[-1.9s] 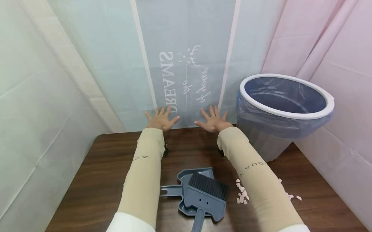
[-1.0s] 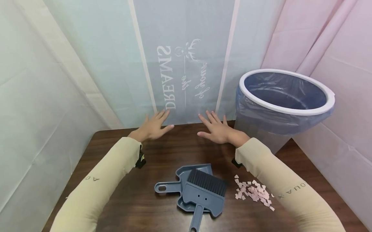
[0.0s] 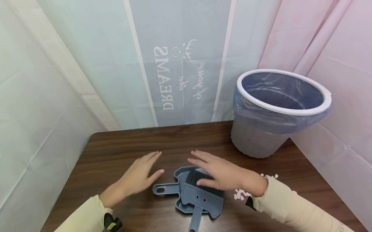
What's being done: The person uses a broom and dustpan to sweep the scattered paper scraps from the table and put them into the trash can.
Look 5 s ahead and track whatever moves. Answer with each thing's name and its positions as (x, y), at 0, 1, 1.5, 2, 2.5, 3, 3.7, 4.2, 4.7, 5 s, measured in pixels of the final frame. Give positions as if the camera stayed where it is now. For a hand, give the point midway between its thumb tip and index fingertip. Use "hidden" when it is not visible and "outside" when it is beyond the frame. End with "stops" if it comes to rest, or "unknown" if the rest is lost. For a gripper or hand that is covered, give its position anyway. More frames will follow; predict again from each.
blue-gray dustpan: (184, 182) (184, 182) (184, 182) (188, 185) (192, 188) (194, 189) (193, 187) stops
blue-gray hand broom with black bristles: (202, 195) (202, 193) (202, 193) (202, 190) (201, 180) (210, 172) (238, 166) (253, 176) (245, 176) (238, 176)
small bunch of pink paper scraps: (239, 195) (239, 195) (239, 195) (239, 195) (239, 195) (239, 195) (239, 195) (239, 195) (237, 184) (233, 184)
left hand: (164, 163) (172, 190) (176, 189) stops
right hand: (195, 173) (189, 231) (192, 227) (190, 218) (201, 185) (210, 164) (246, 149) (259, 158) (250, 162) (242, 162)

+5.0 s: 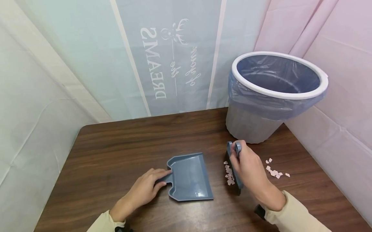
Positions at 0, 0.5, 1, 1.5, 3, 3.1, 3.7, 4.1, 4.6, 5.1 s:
blue-gray hand broom with black bristles: (234, 164) (226, 159) (217, 149) (217, 159) (230, 158) (231, 159) (223, 158) (207, 160) (198, 161) (197, 169)
small bunch of pink paper scraps: (229, 175) (219, 174) (218, 173) (218, 175) (219, 174) (219, 174) (218, 174) (207, 176) (196, 179) (189, 181)
right hand: (237, 151) (233, 142) (223, 147) (226, 155) (238, 140) (239, 142) (226, 153) (210, 157) (200, 157) (201, 154)

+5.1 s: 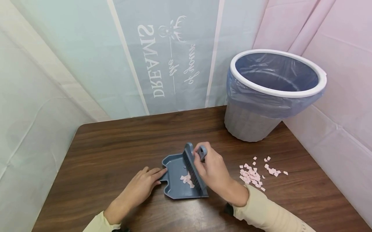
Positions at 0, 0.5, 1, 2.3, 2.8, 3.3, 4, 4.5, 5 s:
blue-gray dustpan: (183, 176) (183, 176) (183, 176) (183, 176) (182, 173) (179, 158) (183, 129) (186, 97) (199, 68)
blue-gray hand broom with black bristles: (195, 168) (213, 161) (227, 164) (254, 166) stops
small bunch of pink paper scraps: (187, 180) (188, 179) (188, 179) (188, 179) (186, 176) (185, 162) (188, 132) (194, 100) (208, 72)
left hand: (166, 177) (165, 177) (165, 177) (164, 178) (163, 174) (160, 159) (160, 127) (160, 94) (174, 64)
right hand: (199, 152) (220, 145) (236, 147) (265, 147) stops

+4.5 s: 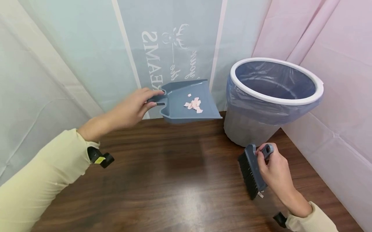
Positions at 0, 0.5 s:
blue-gray dustpan: (187, 101) (200, 73)
small bunch of pink paper scraps: (194, 104) (208, 77)
left hand: (162, 98) (176, 69)

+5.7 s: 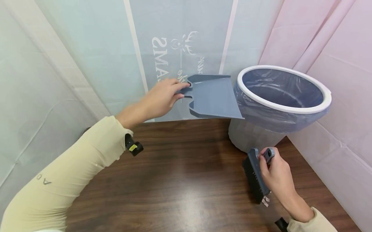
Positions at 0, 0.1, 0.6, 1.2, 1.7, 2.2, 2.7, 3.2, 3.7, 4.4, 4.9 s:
blue-gray dustpan: (212, 97) (209, 99) (198, 120) (186, 151) (180, 176) (179, 186) stops
blue-gray hand broom with black bristles: (256, 173) (256, 173) (256, 173) (257, 173) (257, 174) (257, 173) (257, 172) (269, 172) (263, 177) (250, 176) (235, 174)
bunch of pink paper scraps: (265, 200) (265, 200) (265, 200) (265, 200) (265, 200) (265, 200) (265, 200) (265, 200) (257, 185) (247, 184) (229, 184)
left hand: (189, 89) (187, 93) (176, 117) (164, 151) (159, 177) (158, 187) stops
right hand: (265, 156) (265, 156) (266, 156) (266, 156) (267, 156) (267, 156) (270, 154) (280, 155) (271, 161) (257, 160) (244, 157)

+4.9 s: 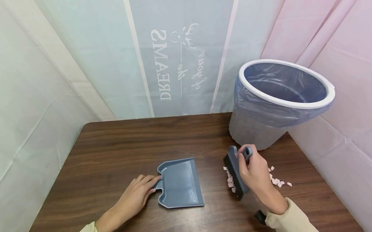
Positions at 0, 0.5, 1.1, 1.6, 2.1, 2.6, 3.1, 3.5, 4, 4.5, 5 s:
blue-gray hand broom with black bristles: (236, 171) (232, 156) (224, 156) (233, 163) (240, 188) (234, 176) (242, 163) (246, 164) (241, 159) (221, 162) (201, 162)
bunch of pink paper scraps: (230, 180) (226, 180) (226, 180) (227, 183) (224, 178) (225, 179) (225, 180) (225, 180) (225, 180) (218, 179) (198, 179)
right hand: (245, 153) (243, 143) (231, 156) (242, 158) (243, 174) (240, 165) (254, 148) (254, 149) (244, 156) (224, 160) (202, 160)

